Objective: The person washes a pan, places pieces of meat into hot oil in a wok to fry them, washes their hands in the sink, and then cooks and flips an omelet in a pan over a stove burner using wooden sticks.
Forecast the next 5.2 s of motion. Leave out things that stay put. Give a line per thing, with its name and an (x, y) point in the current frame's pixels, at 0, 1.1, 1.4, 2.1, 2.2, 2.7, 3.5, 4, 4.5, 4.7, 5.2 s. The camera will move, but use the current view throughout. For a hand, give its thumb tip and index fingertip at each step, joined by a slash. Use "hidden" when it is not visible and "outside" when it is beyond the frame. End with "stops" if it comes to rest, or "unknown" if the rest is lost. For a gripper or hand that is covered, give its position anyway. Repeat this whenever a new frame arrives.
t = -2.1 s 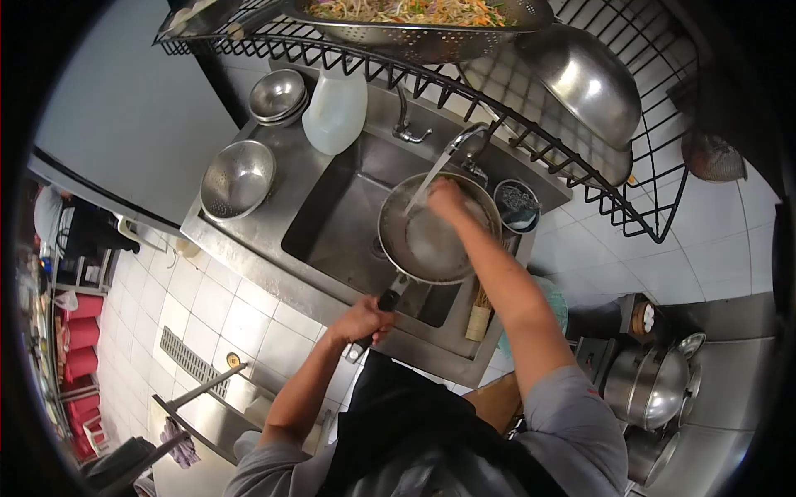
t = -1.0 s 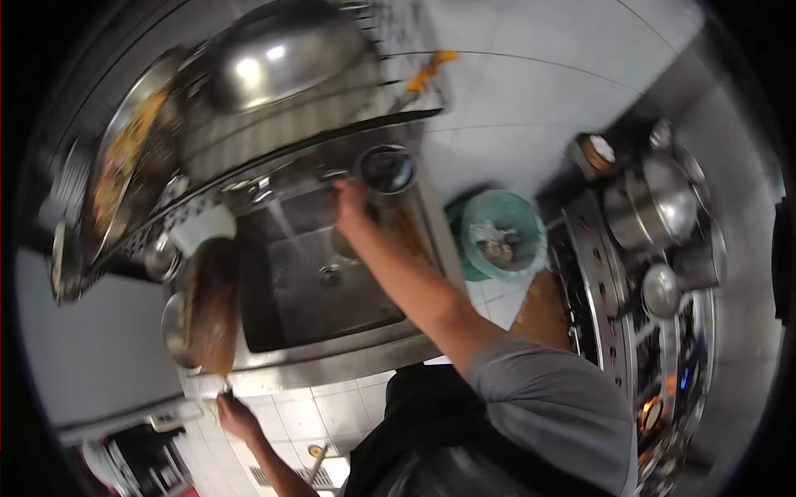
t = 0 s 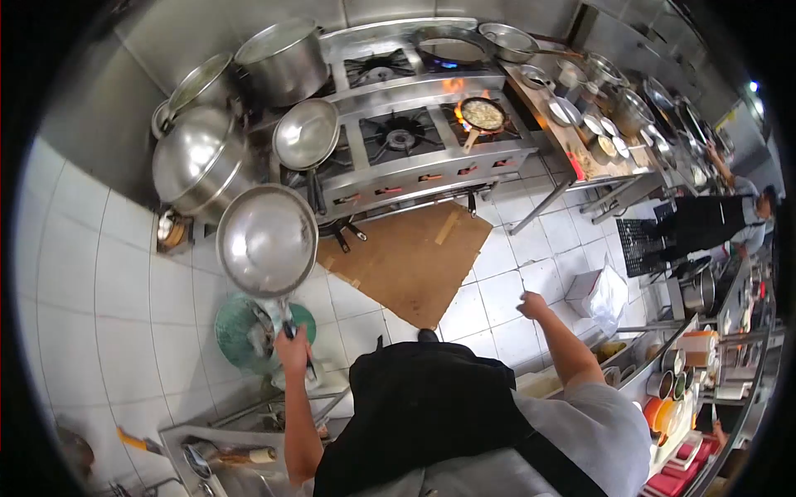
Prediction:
steel frying pan with black handle: (267, 241) (302, 137) stops
steel mixing bowl: hidden hidden (638, 455) (638, 455) (637, 455) (648, 450) (504, 179) (418, 150) (422, 82) (428, 63) (411, 70)
strip of floured meat: hidden hidden hidden hidden hidden hidden hidden (429, 100) (437, 14) outside (454, 43)
left hand: (304, 325)/(302, 337) (311, 184)/(300, 189) (357, 189)/(353, 183) (447, 256)/(441, 254) (485, 267)/(479, 266) (599, 328)/(601, 321) (495, 183)/(494, 159) (410, 155)/(406, 144) (415, 86)/(409, 82) (422, 68)/(416, 64) (406, 80)/(399, 78)
right hand: (516, 307)/(521, 301) (477, 323)/(478, 328) (492, 350)/(492, 354) (619, 469)/(613, 469) (622, 469)/(615, 467) (629, 468)/(627, 470) (521, 197)/(517, 182) (434, 117)/(433, 108) (442, 24)/(439, 20) (452, 0)/outside (452, 39)/(454, 41)

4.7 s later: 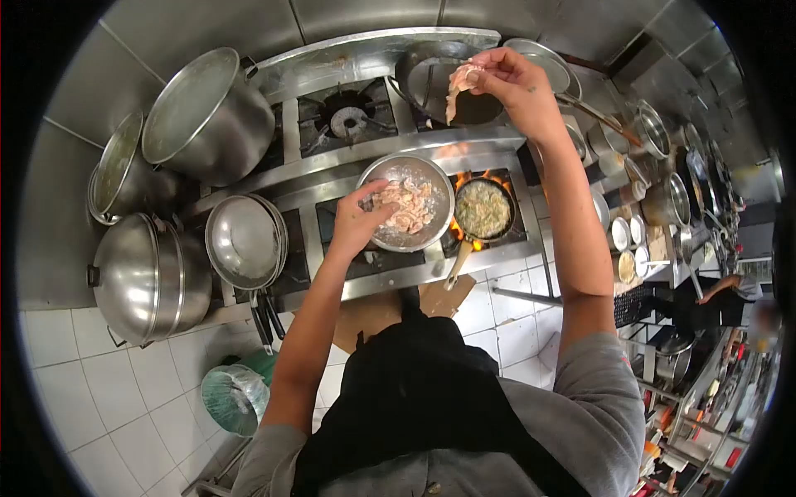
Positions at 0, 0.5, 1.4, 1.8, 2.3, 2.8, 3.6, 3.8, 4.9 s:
steel mixing bowl: (405, 201) (375, 207) (339, 179) (358, 152) (365, 137) (361, 124) (361, 124) (360, 121) (364, 106)
strip of floured meat: hidden hidden hidden (388, 72) (445, 89) (414, 67) hidden hidden hidden
strip of floured meat: hidden hidden hidden hidden hidden (347, 124) (364, 84) (407, 63) hidden
left hand: (395, 208)/(387, 187) (367, 218)/(359, 201) (336, 184)/(334, 164) (349, 159)/(348, 143) (356, 148)/(354, 133) (354, 139)/(351, 118) (349, 128)/(349, 119) (349, 124)/(350, 120) (362, 106)/(355, 108)
right hand: (473, 73)/(471, 64) (459, 83)/(462, 84) (337, 168)/(335, 159) (404, 61)/(401, 59) (446, 77)/(451, 72) (358, 126)/(351, 116) (368, 88)/(368, 85) (408, 66)/(411, 62) (362, 96)/(367, 87)

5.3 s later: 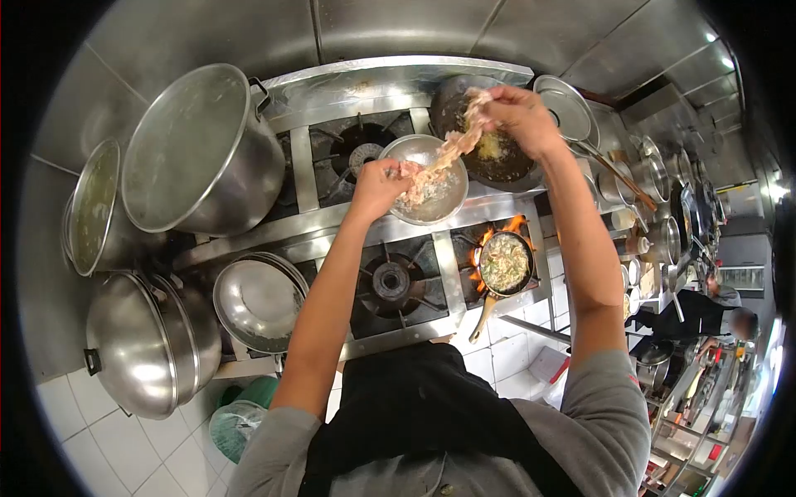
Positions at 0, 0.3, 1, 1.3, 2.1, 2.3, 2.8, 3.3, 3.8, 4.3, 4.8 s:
steel mixing bowl: (422, 179) (441, 157) (448, 154) (429, 169) (420, 179) (418, 181) (440, 176) (405, 183) (380, 223) (384, 236) (398, 238)
strip of floured meat: (468, 128) (500, 94) (495, 93) (498, 119) hidden hidden hidden hidden hidden hidden hidden
strip of floured meat: hidden hidden hidden hidden (401, 164) (407, 162) (414, 145) (468, 113) (482, 119) hidden hidden
left hand: (411, 183)/(401, 176) (441, 161)/(427, 155) (440, 143)/(434, 141) (418, 165)/(413, 156) (411, 175)/(407, 171) (405, 183)/(398, 168) (435, 164)/(423, 156) (384, 186)/(386, 164) (353, 231)/(358, 203) (354, 249)/(362, 223) (368, 238)/(376, 217)
right hand: (483, 106)/(478, 102) (510, 72)/(505, 69) (511, 78)/(508, 74) (503, 103)/(507, 102) (417, 176)/(416, 156) (425, 162)/(425, 154) (421, 143)/(414, 138) (486, 93)/(489, 94) (509, 93)/(513, 91) (372, 245)/(372, 220) (388, 218)/(390, 210)

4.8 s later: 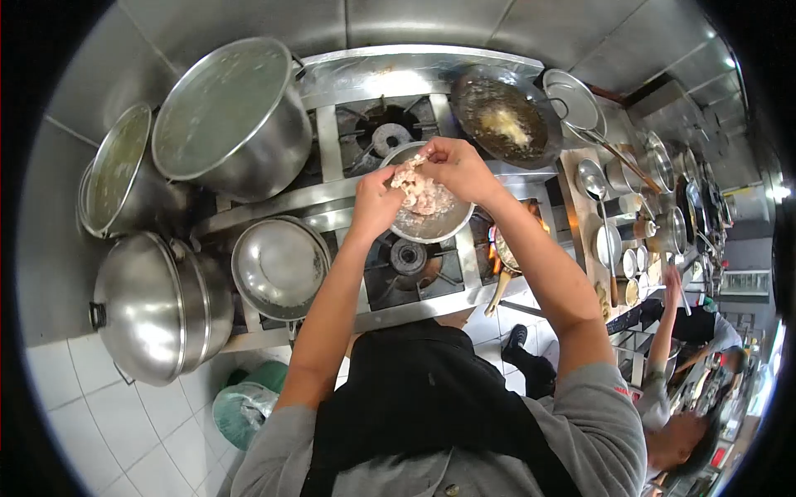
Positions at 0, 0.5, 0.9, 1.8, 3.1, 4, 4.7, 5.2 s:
steel mixing bowl: (425, 193) (433, 172) (431, 172) (466, 176) (495, 169) (492, 155) (450, 163) (474, 145)
strip of floured meat: (412, 170) (495, 94) (497, 102) hidden hidden hidden hidden hidden
strip of floured meat: hidden hidden hidden hidden (485, 161) (503, 110) hidden hidden
left hand: (398, 191)/(405, 174) (408, 174)/(411, 156) (407, 179)/(410, 160) (453, 167)/(450, 158) (474, 171)/(476, 157) (470, 149)/(476, 140) (442, 180)/(432, 160) (434, 121)/(436, 129)
right hand: (419, 169)/(420, 163) (507, 92)/(505, 87) (507, 93)/(510, 88) (478, 150)/(481, 139) (501, 157)/(491, 141) (511, 106)/(509, 105) (510, 83)/(514, 84) (455, 159)/(449, 139)

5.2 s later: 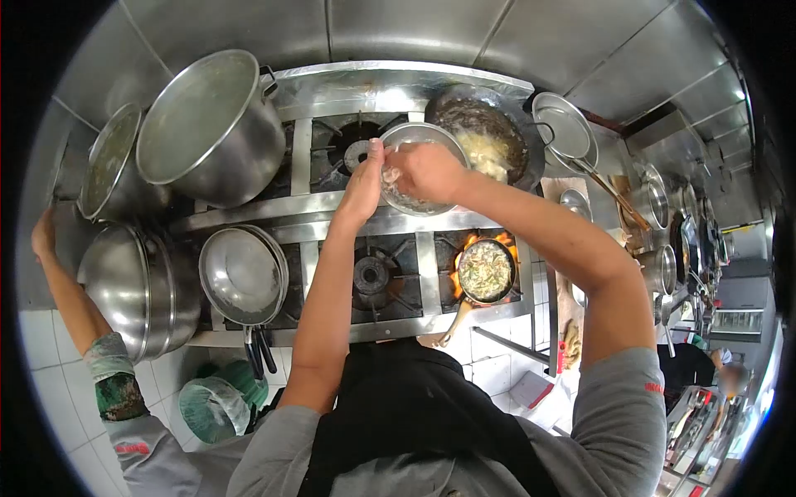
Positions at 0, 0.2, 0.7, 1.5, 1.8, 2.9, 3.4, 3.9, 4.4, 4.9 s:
steel mixing bowl: (423, 169) (405, 169) (378, 186) (383, 186) (379, 184) (376, 190) (384, 184) (383, 182) (375, 196) (373, 195)
strip of floured meat: hidden (394, 148) (466, 127) hidden hidden hidden hidden hidden hidden hidden
strip of floured meat: hidden hidden hidden hidden (375, 166) (470, 126) hidden hidden hidden hidden
strip of floured meat: hidden hidden hidden hidden hidden hidden (368, 173) (464, 98) hidden hidden
left hand: (375, 142)/(389, 150) (392, 169)/(380, 155) (357, 193)/(359, 175) (364, 173)/(363, 172) (368, 188)/(363, 173) (361, 193)/(357, 189) (371, 184)/(366, 183) (366, 180)/(363, 178) (356, 195)/(355, 192) (348, 191)/(360, 173)
right hand: (399, 183)/(394, 162) (400, 152)/(398, 141) (466, 128)/(473, 122) (365, 190)/(367, 172) (374, 164)/(378, 159) (469, 118)/(476, 116) (375, 181)/(364, 164) (483, 97)/(482, 91) (507, 109)/(516, 111) (395, 186)/(384, 178)

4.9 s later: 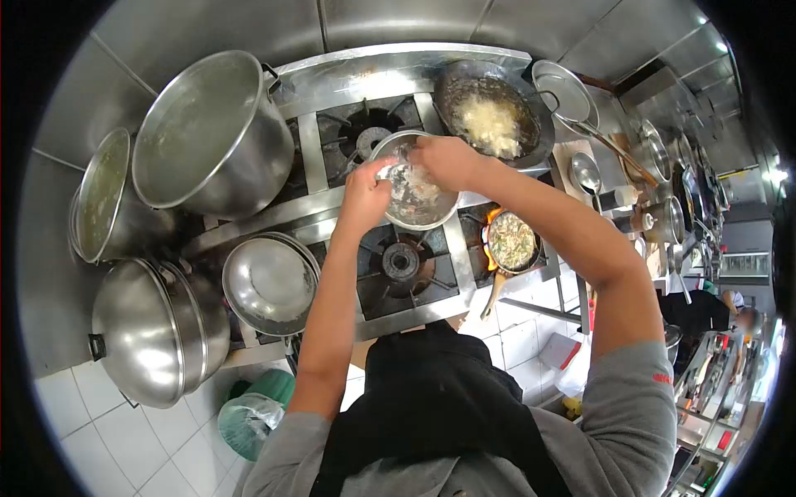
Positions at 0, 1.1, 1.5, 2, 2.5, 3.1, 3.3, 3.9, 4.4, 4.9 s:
steel mixing bowl: (412, 181) (414, 164) (413, 162) (377, 226) (334, 267) (307, 440) (317, 496) outside outside outside
strip of floured meat: hidden (390, 149) (391, 151) (356, 213) (478, 101) hidden hidden hidden hidden hidden
left hand: (384, 181)/(394, 161) (391, 158)/(387, 153) (398, 157)/(392, 154) (360, 214)/(359, 214) (307, 266)/(302, 262) (293, 457)/(287, 446) outside outside outside outside
right hand: (432, 170)/(419, 163) (485, 94)/(481, 93) (494, 77)/(500, 78) (370, 222)/(356, 207) (480, 110)/(487, 95) outside (211, 239)/(229, 224) outside outside outside

